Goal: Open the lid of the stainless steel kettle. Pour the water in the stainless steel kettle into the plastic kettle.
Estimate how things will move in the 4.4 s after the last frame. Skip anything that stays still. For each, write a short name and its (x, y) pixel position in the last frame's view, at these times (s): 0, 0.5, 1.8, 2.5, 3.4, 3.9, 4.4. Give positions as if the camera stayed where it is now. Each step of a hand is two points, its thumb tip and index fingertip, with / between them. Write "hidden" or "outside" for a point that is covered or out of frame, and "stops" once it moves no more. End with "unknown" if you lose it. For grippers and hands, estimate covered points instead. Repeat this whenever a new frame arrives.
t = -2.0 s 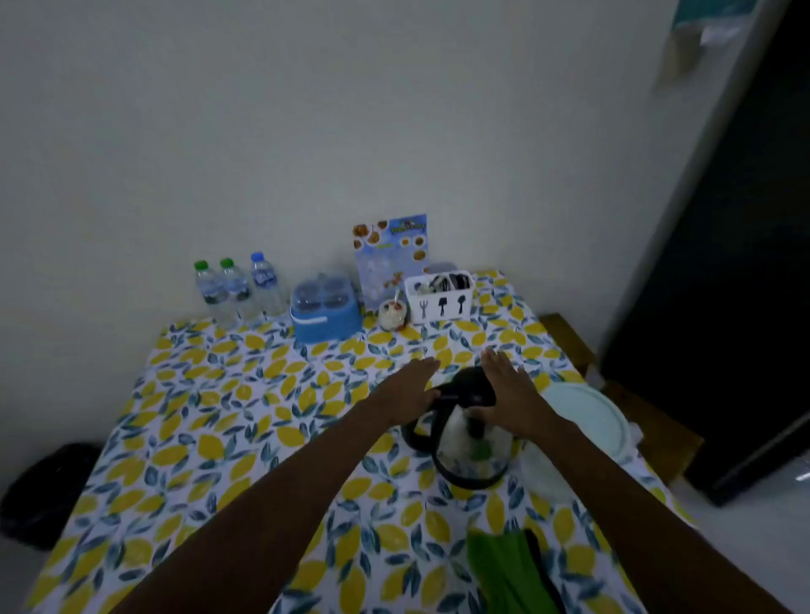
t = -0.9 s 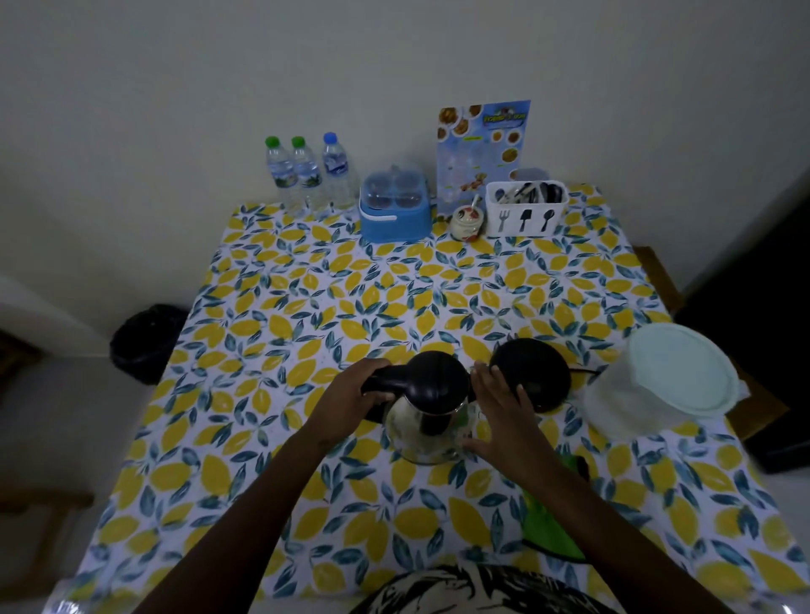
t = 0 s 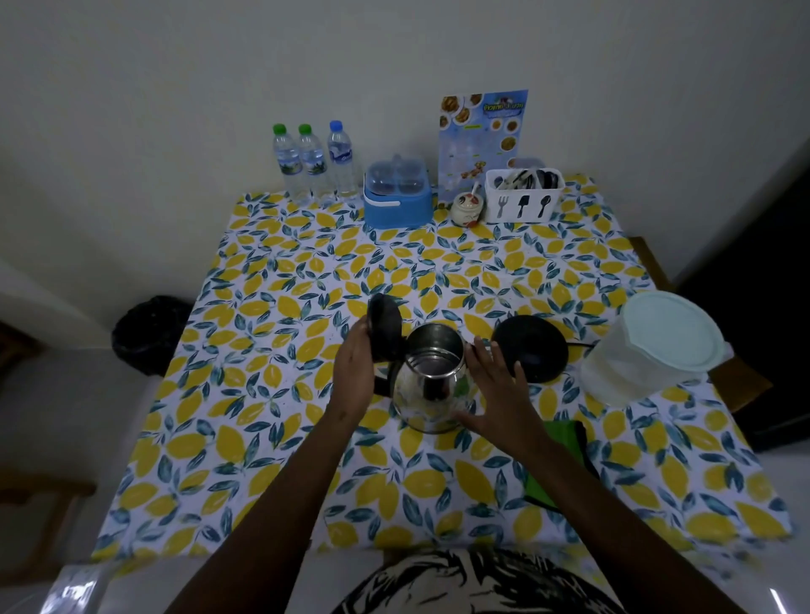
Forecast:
plastic pitcher with pale green lid: (652, 347) (652, 347) (643, 366) (543, 341) (525, 327) (527, 325) (528, 321)
left hand: (365, 325)/(377, 321) (434, 336)/(425, 302) (648, 402)/(660, 351) (559, 379)/(540, 295) (534, 358)/(476, 291) (535, 353)/(476, 286) (535, 352)/(477, 284)
right hand: (448, 410)/(469, 346) (501, 398)/(522, 344) (724, 356)/(719, 401) (576, 289)/(586, 318) (511, 275)/(553, 289) (513, 269)/(552, 283) (510, 264)/(547, 282)

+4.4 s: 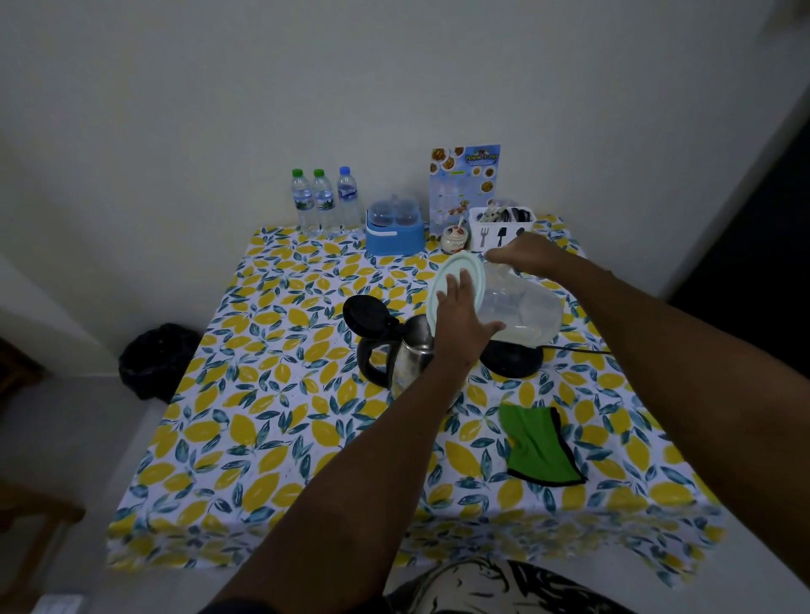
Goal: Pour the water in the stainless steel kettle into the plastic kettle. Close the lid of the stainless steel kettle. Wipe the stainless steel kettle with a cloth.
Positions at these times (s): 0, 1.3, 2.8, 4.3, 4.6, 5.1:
stainless steel kettle with black lid and handle: (411, 357) (411, 357) (426, 363) (428, 355) (430, 359) (422, 369)
plastic pitcher with pale green lid: (500, 303) (579, 337) (608, 339) stops
green cloth with black trim: (539, 444) (539, 444) (539, 444) (526, 418) (471, 321) (410, 323)
left hand: (505, 324)/(459, 273) (594, 358)/(601, 309) (378, 320)/(339, 304) (476, 395)/(482, 380) (415, 339)/(413, 325) (395, 338)/(388, 328)
right hand: (483, 257)/(512, 270) (623, 320)/(622, 333) (450, 383)/(476, 336) (531, 426)/(526, 413) (478, 320)/(476, 300) (405, 315)/(414, 319)

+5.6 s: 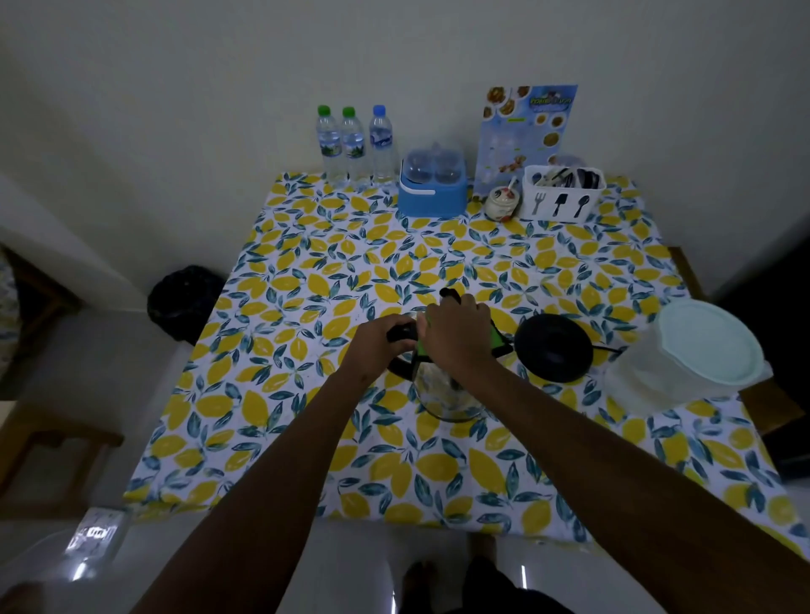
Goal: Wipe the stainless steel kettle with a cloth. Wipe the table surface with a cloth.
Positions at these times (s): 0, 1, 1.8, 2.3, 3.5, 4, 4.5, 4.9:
stainless steel kettle with black lid and handle: (448, 375) (455, 361) (456, 354) (453, 320) (454, 313) stops
green cloth with black trim: (478, 332) (470, 395) (482, 395) (502, 372) (442, 414) (524, 418) (579, 382) (596, 387)
left hand: (414, 344)/(410, 322) (403, 343)/(416, 324) (412, 344)/(410, 330) (417, 312)/(411, 305) (394, 420)/(386, 397) (458, 427)/(452, 399) (509, 415)/(504, 387) (526, 412)/(518, 386)
right hand: (426, 318)/(443, 322) (485, 375)/(471, 377) (497, 378)/(481, 372) (497, 397)/(504, 377) (437, 446)/(428, 416) (503, 438)/(501, 416) (565, 402)/(558, 379) (564, 411)/(568, 386)

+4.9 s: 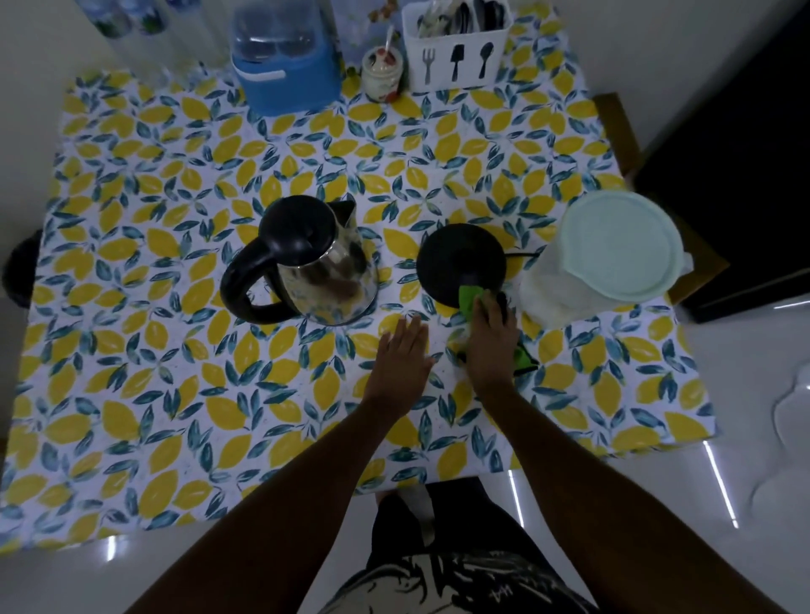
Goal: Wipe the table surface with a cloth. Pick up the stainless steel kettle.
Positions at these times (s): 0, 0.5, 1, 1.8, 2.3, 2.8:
stainless steel kettle with black lid and handle: (318, 262) (318, 262) (318, 262) (318, 262) (313, 268) (412, 232)
green cloth with black trim: (491, 329) (463, 326) (531, 374) (485, 450) stops
left hand: (431, 355)/(422, 325) (429, 358)/(417, 330) (455, 367)/(446, 332) (336, 331)/(325, 300) (249, 288)/(248, 272) (349, 230)/(350, 214)
right hand: (477, 340)/(480, 310) (450, 343)/(439, 315) (514, 374)/(515, 345) (378, 314)/(384, 259) (292, 279)/(298, 202) (397, 237)/(431, 159)

